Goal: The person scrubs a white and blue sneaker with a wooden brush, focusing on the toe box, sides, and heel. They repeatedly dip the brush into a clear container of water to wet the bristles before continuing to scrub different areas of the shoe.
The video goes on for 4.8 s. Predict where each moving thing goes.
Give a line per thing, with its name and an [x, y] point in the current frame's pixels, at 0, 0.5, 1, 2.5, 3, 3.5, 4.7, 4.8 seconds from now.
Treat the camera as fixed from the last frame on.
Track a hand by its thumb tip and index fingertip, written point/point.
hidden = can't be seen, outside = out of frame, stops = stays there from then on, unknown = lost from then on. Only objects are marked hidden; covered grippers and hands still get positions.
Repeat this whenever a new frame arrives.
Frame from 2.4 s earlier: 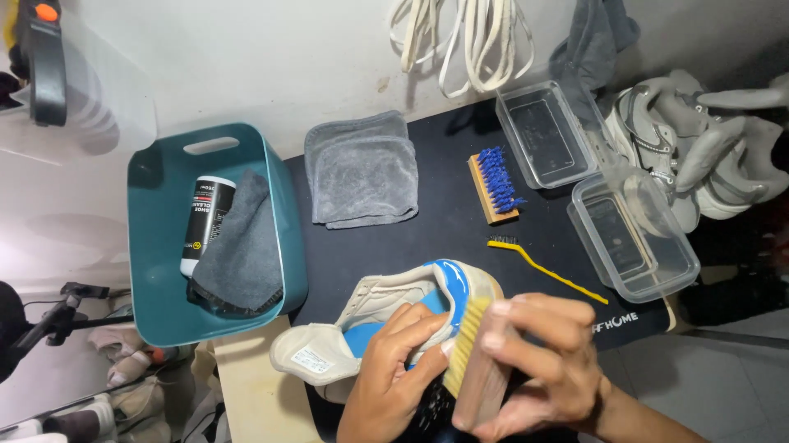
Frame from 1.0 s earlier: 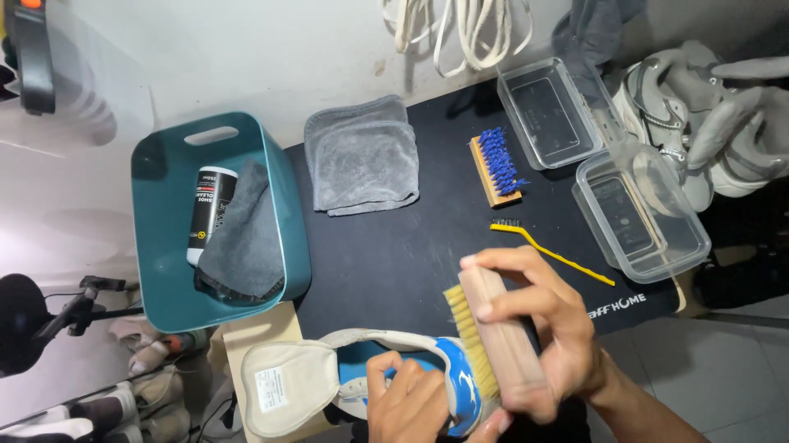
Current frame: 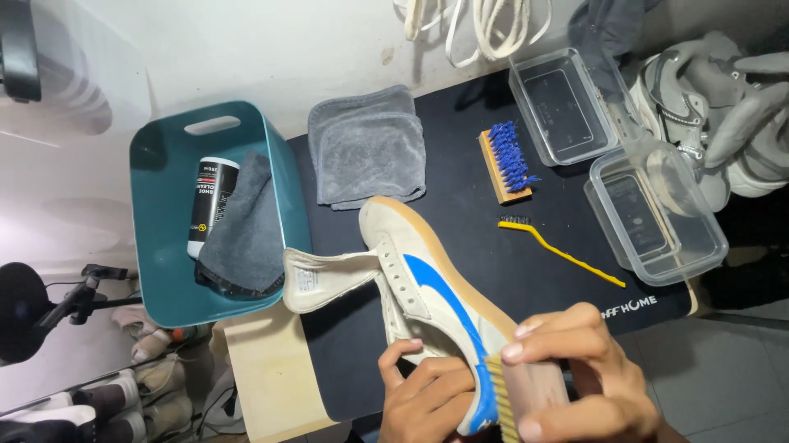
white and blue sneaker: [432, 302] [398, 317] [406, 313] [417, 291] [422, 288] [418, 289] [418, 279] [410, 295]
wooden brush with yellow bristles: [528, 396] [487, 395] [477, 406] [519, 409] [519, 411] [535, 378] [584, 285] [567, 280]
left hand: [477, 403]/[479, 414] [440, 409]/[442, 439] [432, 420]/[439, 431] [476, 391]/[493, 362] [485, 368]/[492, 357] [477, 362]/[474, 380] [538, 310]/[528, 284] [502, 333]/[512, 296]
right hand: [557, 442]/[525, 428] outside/[471, 407] [509, 442]/[492, 432] [519, 438]/[515, 427] outside/[517, 427] outside/[542, 372] [575, 317]/[609, 265] [555, 308]/[588, 260]

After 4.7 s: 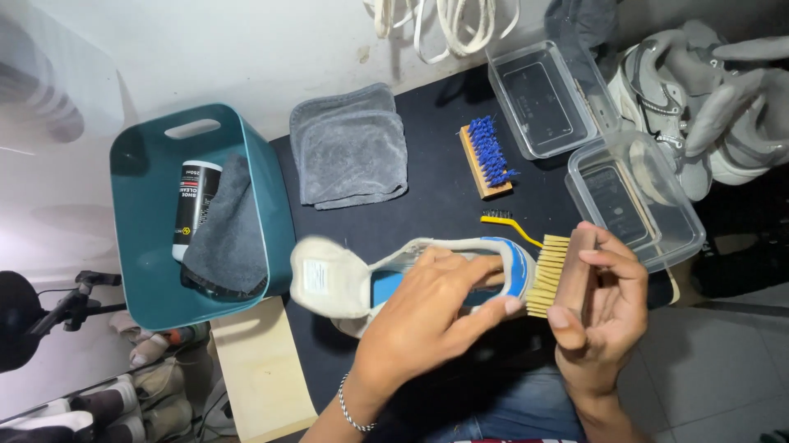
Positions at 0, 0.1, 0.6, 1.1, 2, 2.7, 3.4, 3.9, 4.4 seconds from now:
white and blue sneaker: [401, 277] [395, 293] [428, 315] [433, 317] [398, 310] [404, 313] [393, 310] [415, 306] [404, 307]
wooden brush with yellow bristles: [565, 278] [548, 274] [552, 262] [509, 227] [476, 280] [448, 263] [497, 284] [491, 293] [488, 300]
left hand: [517, 304]/[509, 278] [486, 328]/[495, 291] [472, 309]/[458, 327] [447, 283]/[461, 296] [359, 305]/[379, 251] [387, 313]/[378, 260] [369, 319]/[361, 265] [395, 390]/[379, 338] [371, 320]/[371, 278]
right hand: [555, 310]/[589, 257] [536, 302]/[569, 253] [539, 307]/[573, 242] [484, 255]/[514, 203] [492, 312]/[484, 256] [446, 314]/[463, 238] [546, 257]/[479, 268] [537, 279]/[475, 271] [529, 300]/[472, 273]

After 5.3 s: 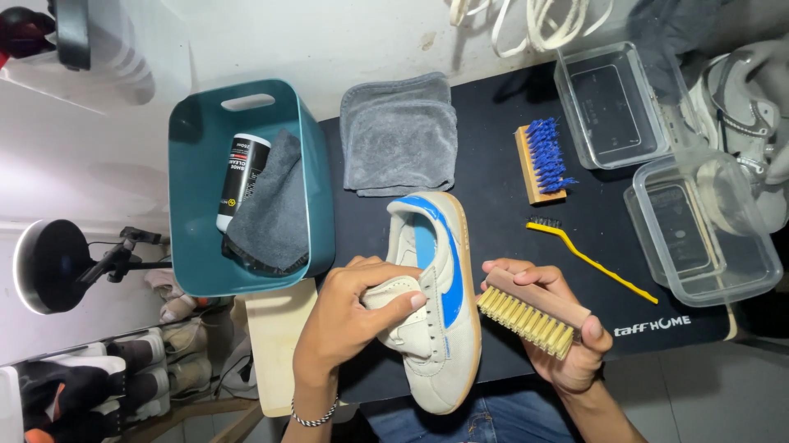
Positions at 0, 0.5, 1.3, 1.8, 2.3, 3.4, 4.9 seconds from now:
white and blue sneaker: [438, 302] [448, 299] [442, 299] [442, 298] [442, 296] [441, 294] [460, 331]
wooden brush with yellow bristles: [534, 313] [530, 308] [528, 307] [526, 304] [527, 302] [524, 305] [600, 311]
left hand: [422, 297]/[424, 283] [433, 284]/[437, 239] [417, 354]/[385, 305] [432, 334]/[395, 324] [432, 331]/[397, 300] [416, 289]/[418, 278] [420, 337]/[411, 330]
right hand: [592, 318]/[518, 286] [581, 315]/[511, 282] [577, 312]/[510, 279] [576, 308]/[509, 278] [577, 307]/[510, 276] [579, 314]/[508, 274] [677, 302]/[578, 276]

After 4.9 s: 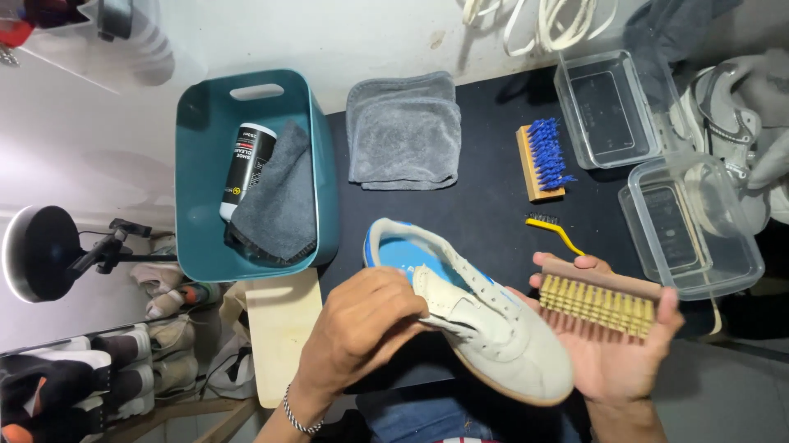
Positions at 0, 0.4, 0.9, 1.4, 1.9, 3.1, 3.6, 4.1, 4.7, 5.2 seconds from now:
white and blue sneaker: [469, 314] [482, 324] [461, 305] [444, 288] [440, 289] [442, 284] [433, 278] [435, 286] [444, 285] [443, 285]
wooden brush with yellow bristles: [599, 299] [660, 294] [599, 298] [788, 299] [681, 231] [697, 231] [723, 237] [706, 228] [659, 255] [493, 252]
left hand: [430, 319]/[420, 313] [453, 311]/[444, 308] [425, 345]/[421, 329] [429, 354]/[411, 342] [429, 351]/[411, 326] [427, 328]/[424, 313] [416, 276]/[445, 252] [434, 306]/[449, 245] [448, 292]/[468, 258] [448, 269]/[465, 249]
right hand: [672, 289]/[579, 266] [743, 307]/[649, 258] [677, 305]/[580, 264] outside/[778, 246] [677, 279]/[676, 193] [694, 283]/[728, 191] [691, 279]/[716, 225] [696, 274]/[757, 189] [640, 331]/[720, 224] [478, 300]/[508, 224]

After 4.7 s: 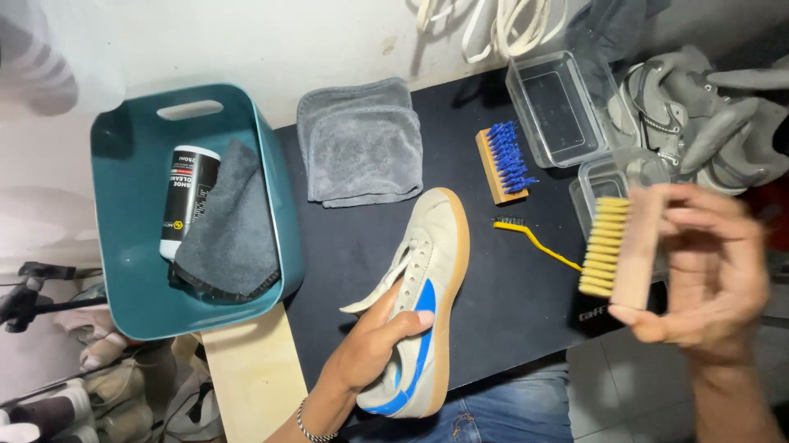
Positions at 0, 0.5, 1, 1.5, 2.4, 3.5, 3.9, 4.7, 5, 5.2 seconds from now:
wooden brush with yellow bristles: [625, 250] [469, 264] [442, 351] [480, 209] [444, 257] [471, 241] [495, 223] [458, 309] [431, 393] [457, 319]
left hand: [427, 310]/[441, 268] [424, 286]/[436, 260] [421, 282]/[447, 297] [416, 277]/[446, 263] [397, 275]/[439, 270] [417, 285]/[438, 285] [426, 289]/[406, 317] [417, 282]/[389, 294] [423, 287]/[425, 268] [415, 281]/[374, 309]
right hand: [616, 325]/[676, 216] [459, 316]/[481, 234] [462, 370]/[449, 309] [450, 282]/[492, 210] [421, 304]/[452, 230] [439, 287]/[487, 225] [456, 271]/[510, 209] [433, 358]/[470, 300] [442, 411]/[452, 373] [430, 382]/[468, 326]

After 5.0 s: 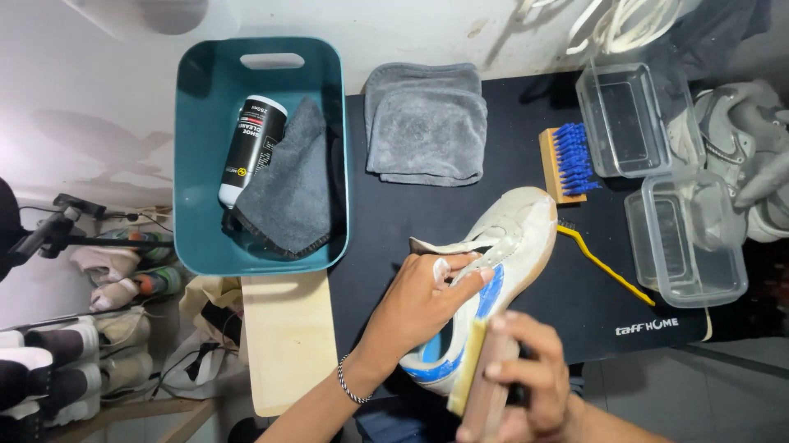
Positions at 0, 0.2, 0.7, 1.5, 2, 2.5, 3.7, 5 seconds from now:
white and blue sneaker: [483, 285] [476, 285] [483, 283] [484, 282] [496, 281] [508, 289] [490, 291] [498, 293]
wooden brush with yellow bristles: [481, 379] [511, 312] [472, 399] [512, 295] [481, 400] [561, 254] [533, 270] [516, 355]
left hand: [487, 273]/[481, 257] [479, 266]/[436, 286] [486, 272]/[474, 253] [488, 272]/[493, 266] [491, 269]/[475, 287] [524, 430]/[499, 339] [496, 391]/[487, 336] [487, 391]/[497, 292]
right hand: [492, 398]/[504, 362] [474, 370]/[524, 320] [450, 433]/[498, 375] [469, 349]/[510, 288] [468, 439]/[482, 372] [518, 282]/[572, 231] [501, 338]/[541, 275] [486, 394]/[530, 319]

